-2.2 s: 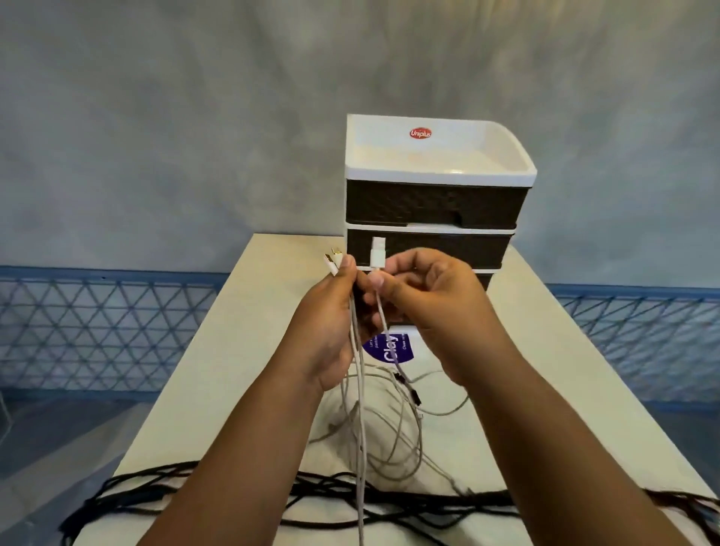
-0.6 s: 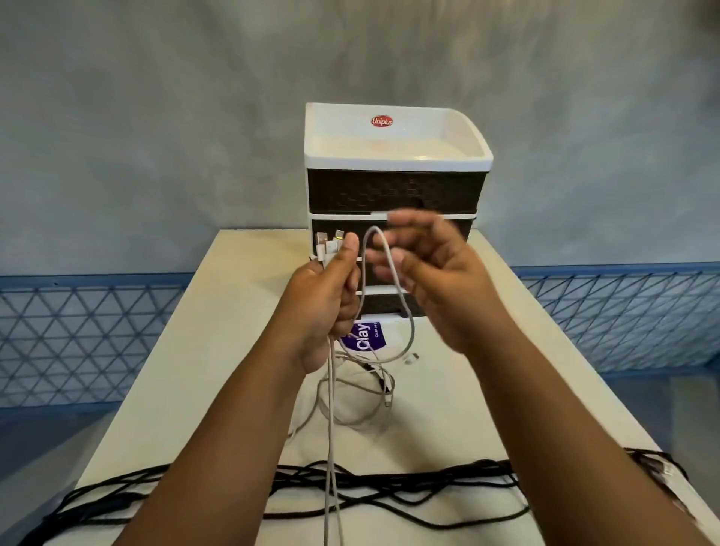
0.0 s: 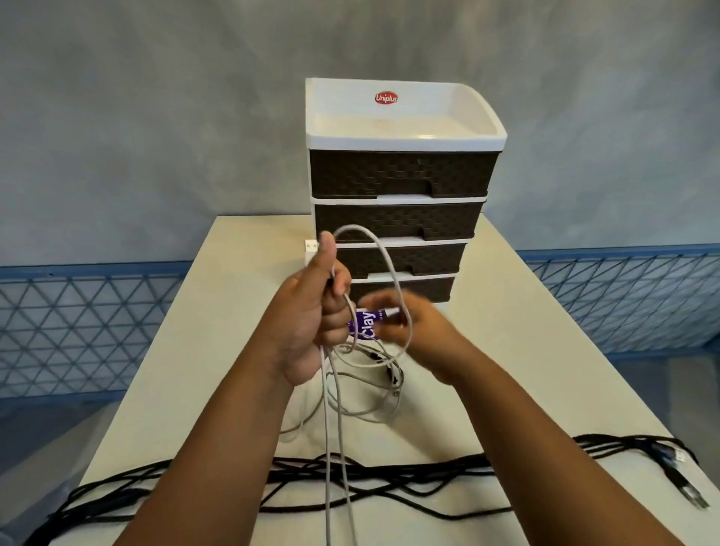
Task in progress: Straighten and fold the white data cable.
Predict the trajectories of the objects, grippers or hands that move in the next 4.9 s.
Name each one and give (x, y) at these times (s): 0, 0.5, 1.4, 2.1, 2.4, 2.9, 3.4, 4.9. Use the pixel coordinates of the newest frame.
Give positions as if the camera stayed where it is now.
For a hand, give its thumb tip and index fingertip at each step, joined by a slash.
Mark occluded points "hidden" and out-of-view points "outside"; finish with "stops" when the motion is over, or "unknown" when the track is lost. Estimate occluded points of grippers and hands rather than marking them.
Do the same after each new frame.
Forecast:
bunch of white data cables: (332, 366) (318, 355) (386, 392) (385, 443) outside outside outside (356, 483)
left hand: (330, 240)/(340, 292) (284, 214)/(305, 273) (414, 269)/(418, 288) (455, 312)/(459, 340) (583, 473)/(571, 514) outside unknown
right hand: (374, 332)/(360, 306) (409, 278)/(403, 278) (443, 207)/(428, 177) (568, 311)/(547, 273) (703, 363)/(674, 325) outside outside (423, 454)/(417, 442)

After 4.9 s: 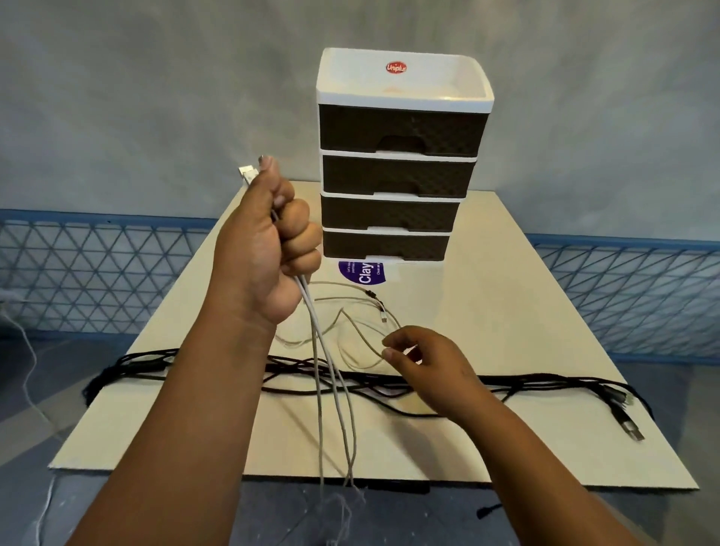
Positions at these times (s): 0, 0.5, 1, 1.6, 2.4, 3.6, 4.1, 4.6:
bunch of white data cables: (318, 338) (299, 299) (313, 268) (307, 285) (296, 291) (326, 286) (328, 316) (322, 272)
left hand: (271, 165)/(285, 207) (299, 183)/(306, 203) (342, 181)/(344, 207) (330, 186)/(323, 210) (326, 195)/(318, 217) (316, 190)/(327, 216) (315, 192)/(322, 206) (324, 182)/(333, 207)
right hand: (383, 348)/(382, 342) (388, 218)/(379, 229) (331, 160)/(314, 171) (383, 255)/(387, 258) (471, 175)/(438, 190) (330, 279)/(322, 277) (486, 331)/(491, 330) (481, 114)/(473, 124)

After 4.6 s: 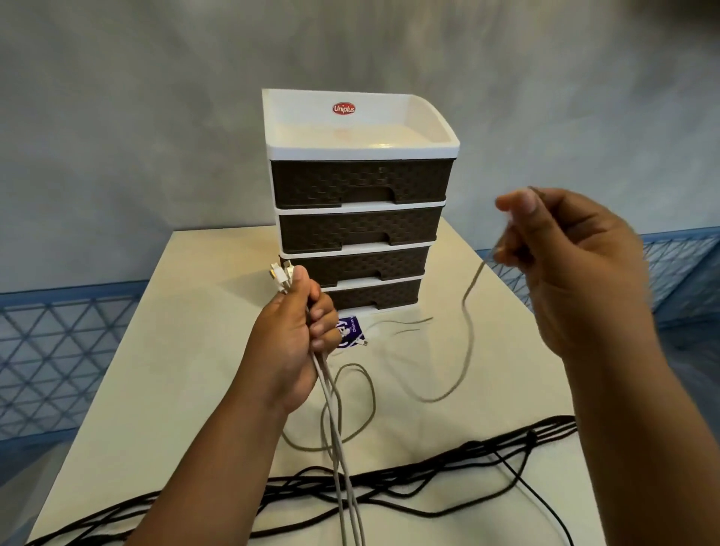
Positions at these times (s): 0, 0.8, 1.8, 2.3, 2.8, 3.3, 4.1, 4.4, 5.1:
bunch of white data cables: (331, 400) (326, 433) hidden hidden hidden outside outside outside outside
left hand: (303, 266)/(320, 296) (266, 228)/(275, 273) unknown
right hand: (515, 197)/(500, 205) (327, 501)/(322, 489) outside unknown

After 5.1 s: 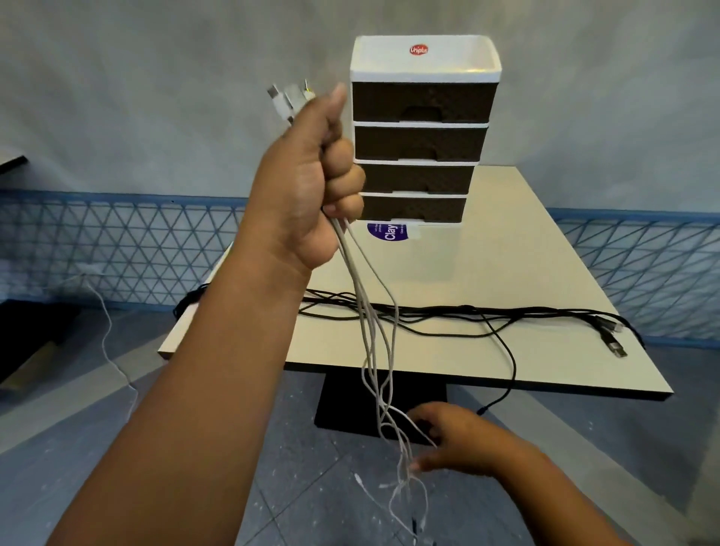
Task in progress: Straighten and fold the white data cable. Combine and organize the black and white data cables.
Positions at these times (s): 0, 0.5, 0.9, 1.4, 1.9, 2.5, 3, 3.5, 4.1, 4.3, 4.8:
bunch of white data cables: (375, 343) (411, 375) (348, 377) (223, 332) (113, 308) (70, 307) (122, 295) (118, 269) (82, 200) (133, 257) (148, 266)
bunch of black data cables: (405, 312) (405, 312) (405, 312) (405, 312) (405, 312) (245, 353) (287, 322) (254, 304) (248, 310) (257, 308) (307, 300)
left hand: (339, 97)/(326, 143) (383, 163)/(382, 210) (300, 200)/(299, 244) (154, 202)/(151, 230) (85, 232)/(78, 252) (47, 242)/(44, 261) (103, 228)/(136, 244) (117, 196)/(127, 213) (125, 188)/(117, 193) (154, 198)/(138, 199) (172, 212)/(171, 208)
right hand: (409, 466)/(404, 410) (384, 394)/(388, 418) (327, 370)/(329, 386) (291, 331)/(262, 301) (170, 292)/(172, 272) (189, 306)/(192, 306) (141, 233)/(145, 238) (119, 249)/(117, 250) (136, 261)/(145, 266) (140, 261)/(149, 265) (165, 166)/(171, 186)

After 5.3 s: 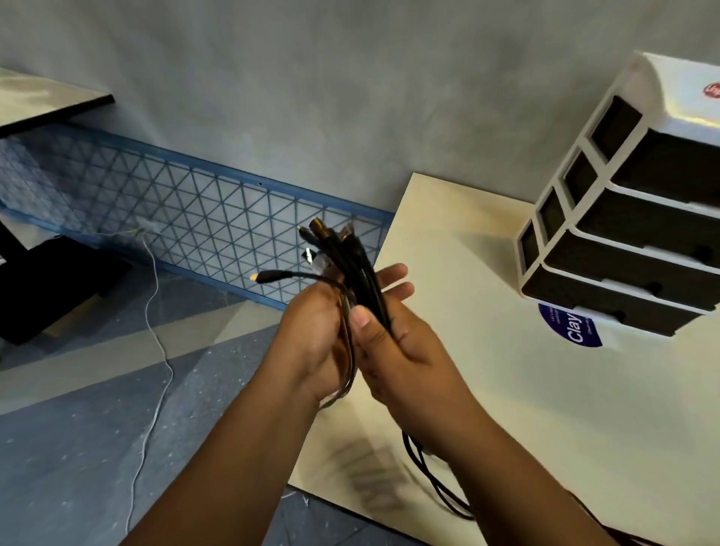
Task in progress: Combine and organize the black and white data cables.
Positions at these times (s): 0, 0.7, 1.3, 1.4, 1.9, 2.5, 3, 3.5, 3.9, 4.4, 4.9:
bunch of white data cables: (341, 388) (345, 386) (364, 399) (359, 401) hidden hidden hidden outside hidden hidden hidden
bunch of black data cables: (388, 338) (370, 354) (400, 337) (398, 338) (412, 398) (395, 408) (404, 424) outside hidden hidden hidden
left hand: (354, 263)/(402, 275) (318, 252)/(352, 256) (308, 224)/(398, 245) (411, 259)/(423, 273) (398, 271)/(407, 296) (421, 292)/(446, 296) (427, 293)/(417, 327) (492, 303)/(486, 361) unknown
right hand: (349, 311)/(339, 324) (353, 359)/(360, 331) (379, 355)/(384, 365) (376, 352)/(378, 366) (393, 365)/(409, 343) (395, 260)/(406, 266) (423, 210)/(422, 226) outside outside outside unknown

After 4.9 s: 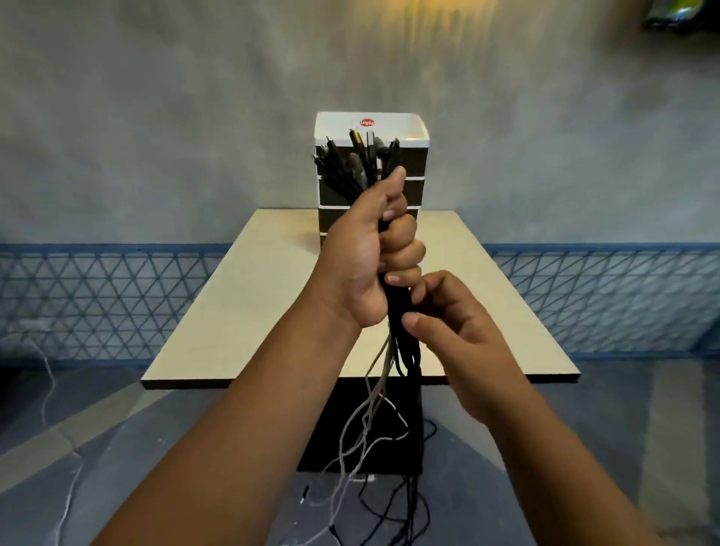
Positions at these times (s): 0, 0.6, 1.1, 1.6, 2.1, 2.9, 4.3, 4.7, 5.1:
bunch of white data cables: (377, 388) (342, 311) (341, 258) (345, 240) (343, 212) (400, 186) (368, 164) (352, 161) (371, 176)
bunch of black data cables: (407, 349) (361, 267) (357, 228) (360, 237) (363, 207) (413, 181) (377, 142) (362, 140) (382, 153)
left hand: (399, 175)/(383, 222) (349, 65)/(333, 106) (340, 49)/(324, 83) (299, 99)/(279, 103) (272, 159)/(346, 181) (418, 107)/(405, 144) (346, 43)/(329, 60) (323, 38)/(305, 47) (343, 74)/(320, 71)
right hand: (405, 321)/(409, 309) (328, 329)/(341, 350) (346, 233)/(360, 216) (336, 270)/(347, 288) (339, 217)/(350, 243) (399, 215)/(420, 213) (357, 277)/(362, 283) (399, 374)/(385, 362) (337, 252)/(355, 243)

